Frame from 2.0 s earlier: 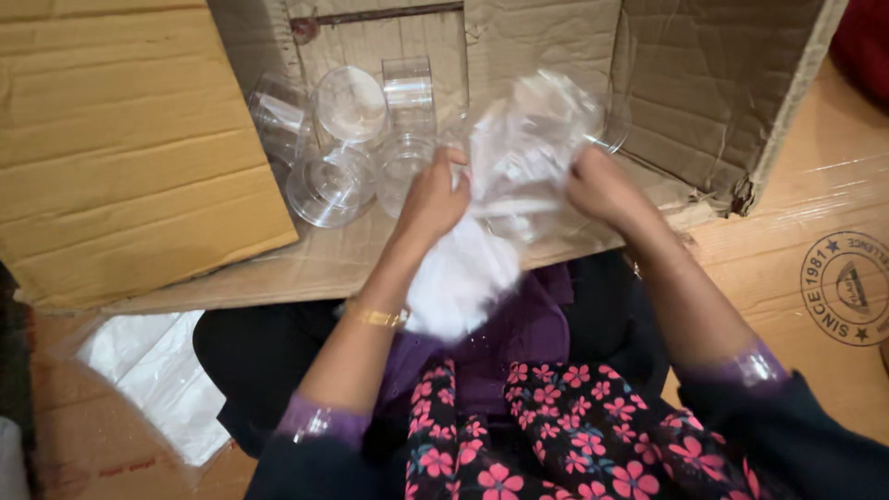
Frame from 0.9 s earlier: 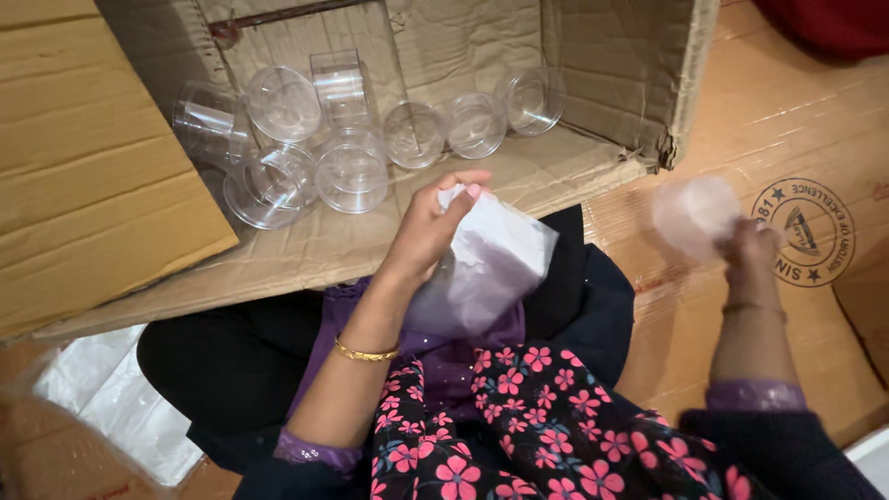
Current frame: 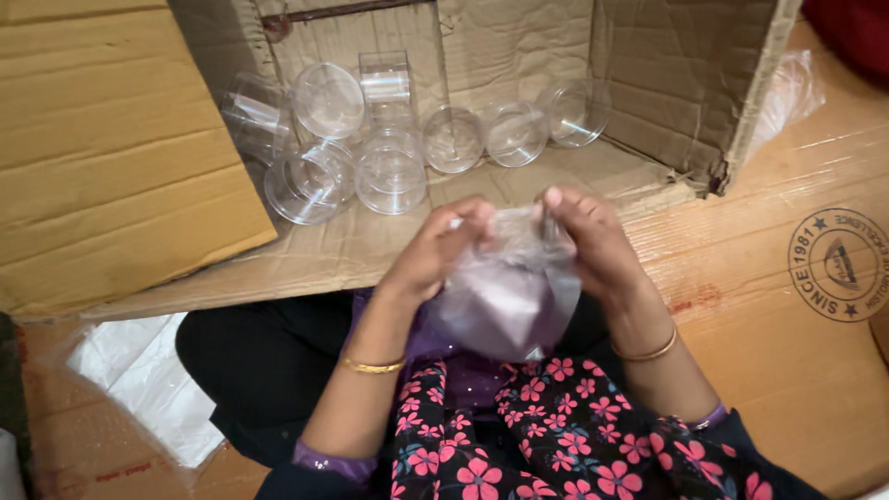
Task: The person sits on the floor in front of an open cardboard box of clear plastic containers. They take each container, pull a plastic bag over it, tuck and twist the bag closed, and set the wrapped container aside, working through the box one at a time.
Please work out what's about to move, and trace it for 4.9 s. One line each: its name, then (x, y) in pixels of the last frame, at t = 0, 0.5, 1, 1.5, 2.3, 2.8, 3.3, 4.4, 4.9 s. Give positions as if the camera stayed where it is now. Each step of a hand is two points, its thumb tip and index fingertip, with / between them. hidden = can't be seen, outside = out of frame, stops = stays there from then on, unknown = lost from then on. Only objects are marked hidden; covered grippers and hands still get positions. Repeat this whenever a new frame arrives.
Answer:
bunch of thin plastic bags: (503, 299) (379, 270) (457, 302) (464, 317) (509, 265) (511, 290) (469, 256) (521, 309) (488, 302)
clear plastic container: (515, 135) (515, 135) (515, 135) (515, 135) (515, 135) (515, 135) (515, 135) (611, 230) (587, 249)
thin translucent plastic bag: (520, 236) (461, 217) (530, 240) (548, 337) (763, 164) stops
thin translucent plastic bag: hidden hidden hidden hidden hidden (534, 221) (527, 223) (684, 278) (616, 236)
left hand: (480, 211)/(490, 227) (370, 169)/(360, 175) (442, 212)/(450, 206) (524, 214)/(515, 220) (501, 182)/(523, 194) (505, 204)/(505, 217) (481, 175)/(465, 190) (577, 222)/(587, 183) (528, 219)/(544, 177)
right hand: (556, 200)/(542, 217) (456, 135)/(458, 139) (558, 192)/(559, 186) (580, 262)/(542, 256) (577, 230)/(584, 184) (567, 200)/(559, 201) (607, 150)/(590, 156) (646, 267)/(667, 241) (614, 251)/(622, 235)

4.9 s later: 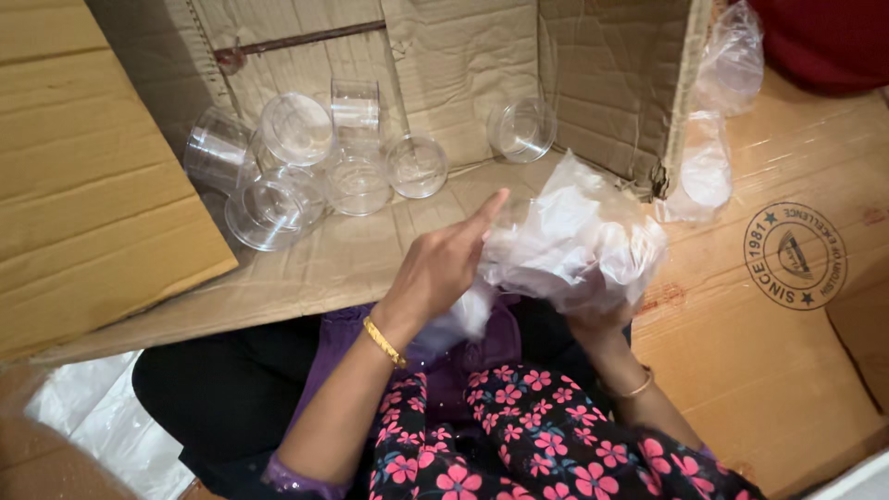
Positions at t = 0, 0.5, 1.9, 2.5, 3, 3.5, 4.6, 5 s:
bunch of thin plastic bags: (456, 317) (451, 339) (497, 279) (471, 267) (499, 232) (498, 265) (361, 311) (369, 305)
clear plastic container: (549, 257) (525, 273) hidden hidden hidden hidden hidden hidden
clear plastic container: (522, 128) (522, 128) (522, 128) (522, 128) (531, 143) (548, 227) (728, 183) hidden
thin translucent plastic bag: (576, 243) (562, 271) hidden hidden hidden hidden hidden hidden
thin translucent plastic bag: hidden hidden (512, 219) (537, 207) (530, 93) (558, 186) (736, 184) hidden
left hand: (489, 232)/(500, 191) (477, 222)/(481, 218) (497, 189)/(487, 200) (483, 164)/(464, 181) (493, 138)/(493, 141) (497, 208)/(511, 173) (375, 311)/(369, 305) (346, 192)/(374, 200)
right hand: (579, 257)/(585, 242) (565, 239)/(555, 228) (540, 189)/(535, 187) (617, 145)/(596, 146) (570, 118)/(568, 112) (588, 225)/(579, 204) (817, 186)/(787, 171) (800, 51)/(776, 63)

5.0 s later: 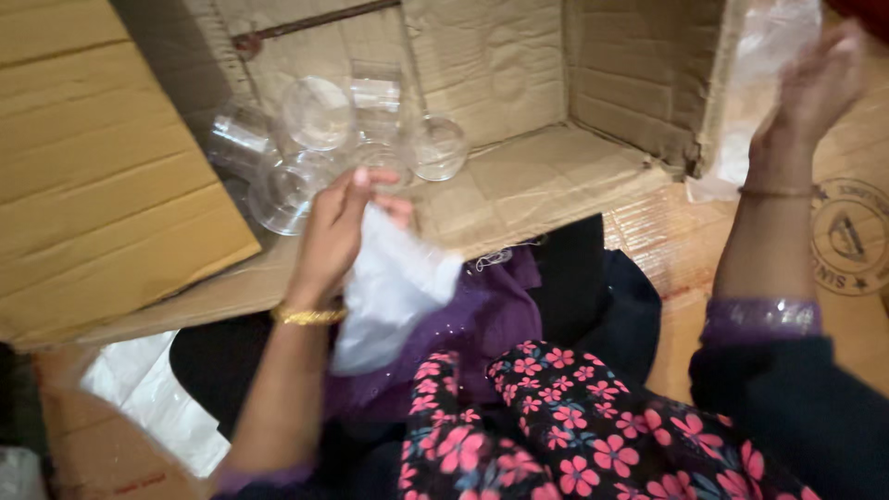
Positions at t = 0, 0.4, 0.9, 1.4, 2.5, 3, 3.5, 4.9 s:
bunch of thin plastic bags: (389, 289) (441, 262) (442, 277) (433, 257) (417, 270) (457, 236) (480, 196) (468, 167)
clear plastic container: (435, 147) (435, 147) (435, 147) (435, 147) hidden hidden (485, 112) hidden
thin translucent plastic bag: hidden hidden (443, 207) (424, 196) (429, 149) (455, 138) (484, 106) hidden
left hand: (364, 176)/(393, 184) (402, 174)/(417, 165) (393, 179)/(414, 181) (406, 180)/(412, 166) (362, 143)/(357, 146) (405, 109)/(406, 105) (434, 97)/(436, 106) (446, 68)/(478, 81)
right hand: (865, 4)/(836, 20) (448, 196)/(447, 185) (475, 176)/(471, 194) (439, 180)/(434, 165) (385, 62)/(368, 62) (484, 80)/(455, 59) (485, 54)/(482, 67) outside

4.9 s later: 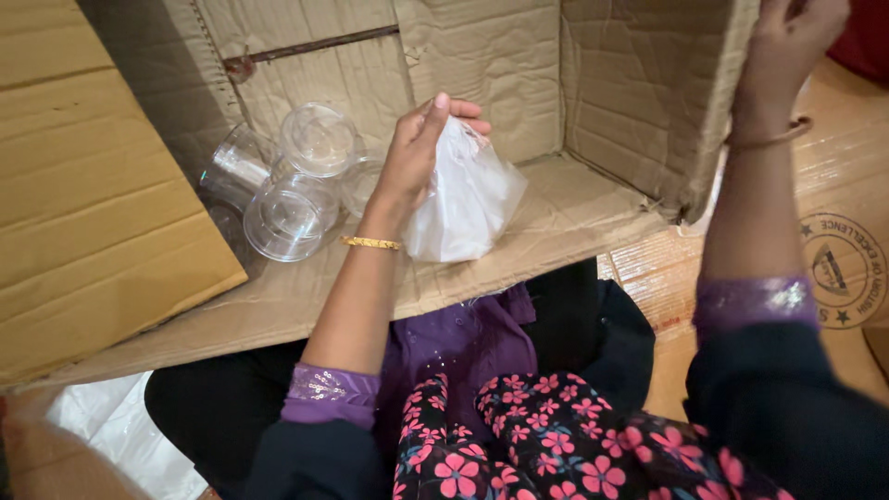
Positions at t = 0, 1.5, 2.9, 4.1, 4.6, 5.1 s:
bunch of thin plastic bags: (463, 194) (411, 278) (441, 262) (498, 250) (471, 250) (382, 272)
thin translucent plastic bag: hidden (488, 213) (521, 296) hidden hidden hidden
thin translucent plastic bag: hidden hidden hidden (484, 189) (454, 186) (394, 171)
left hand: (443, 97)/(474, 111) (417, 154)/(407, 160) (503, 140)/(498, 152) (464, 149)/(476, 146) (427, 160)/(441, 167) (324, 172)/(319, 193)
right hand: outside (480, 131)/(475, 138) (547, 217)/(513, 242) (508, 156)/(505, 151) (488, 144)/(482, 147) (461, 106)/(446, 138)

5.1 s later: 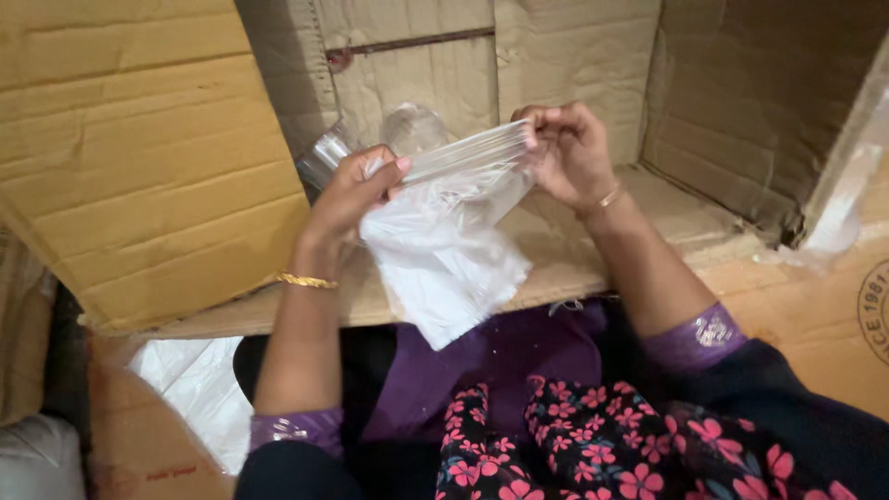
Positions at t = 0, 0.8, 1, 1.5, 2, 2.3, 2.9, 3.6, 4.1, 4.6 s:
bunch of thin plastic bags: (442, 267) (468, 232) (456, 239) (457, 259) (489, 262) (514, 280) (450, 413) (506, 290) (524, 284) (523, 294)
clear plastic container: (414, 132) (466, 199) (474, 209) (483, 219) (548, 200) (606, 279) outside hidden hidden hidden
thin translucent plastic bag: (469, 169) (501, 178) (474, 207) (483, 219) (551, 210) (606, 293) outside hidden hidden hidden
left hand: (399, 164)/(390, 184) (461, 149)/(465, 146) (442, 176)/(437, 174) (451, 217)/(446, 215) (509, 132)/(499, 125) (578, 181)/(574, 164) (503, 380)/(504, 387) (494, 168)/(504, 164) (513, 172)/(520, 161) (524, 179)/(534, 176)
right hand: (549, 111)/(531, 141) (500, 142)/(499, 139) (493, 170)/(485, 162) (494, 224)/(490, 214) (577, 140)/(552, 135) (602, 220)/(548, 214) outside (527, 206)/(522, 190) (567, 183)/(561, 173) (554, 192)/(548, 185)

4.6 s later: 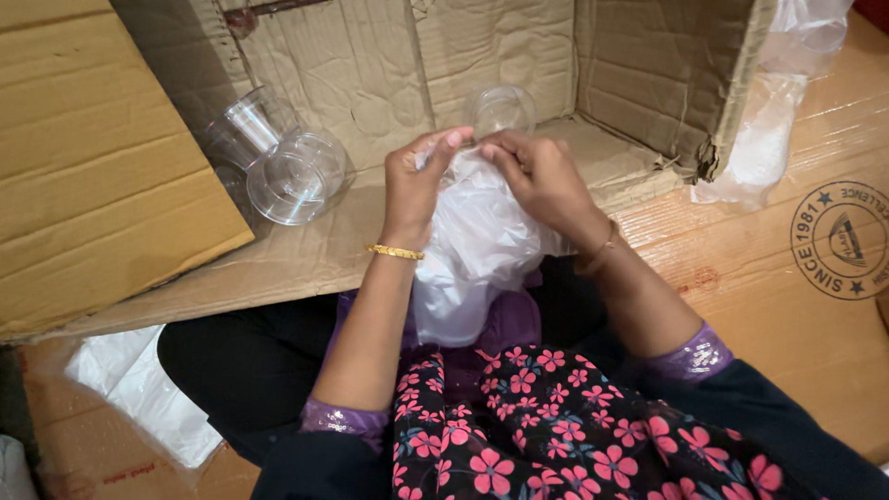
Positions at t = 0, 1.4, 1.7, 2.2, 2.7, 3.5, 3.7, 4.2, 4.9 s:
bunch of thin plastic bags: (469, 257) (487, 226) (500, 236) (364, 272) (401, 263) (94, 207) (174, 214) (219, 217) (296, 196)
clear plastic container: (500, 112) (488, 150) (502, 139) hidden hidden hidden hidden hidden hidden
clear plastic container: (294, 176) (294, 176) (294, 176) (294, 176) (315, 170) (396, 158) (436, 159) (429, 166) (429, 166)
clear plastic container: (250, 128) (250, 128) (250, 128) (250, 128) (250, 128) (250, 128) (250, 128) (218, 195) (320, 177)
clear plastic container: hidden hidden hidden hidden hidden (331, 168) (331, 168) (371, 165) (368, 114)
thin translucent plastic bag: (479, 187) (490, 86) (508, 144) hidden hidden hidden hidden hidden hidden
large open cardboard box: (428, 108) (428, 108) (428, 108) (428, 108) (428, 108) (341, 128) (359, 130) stops
left hand: (458, 138)/(469, 135) (446, 147)/(444, 144) (474, 84)/(467, 95) (274, 181)/(231, 134) (312, 177)/(271, 136) (3, 196)/outside (136, 172)/(128, 142) (235, 202)/(227, 163) (275, 183)/(269, 140)
right hand: (490, 149)/(485, 144) (493, 141)/(505, 137) (518, 57)/(488, 88) unknown

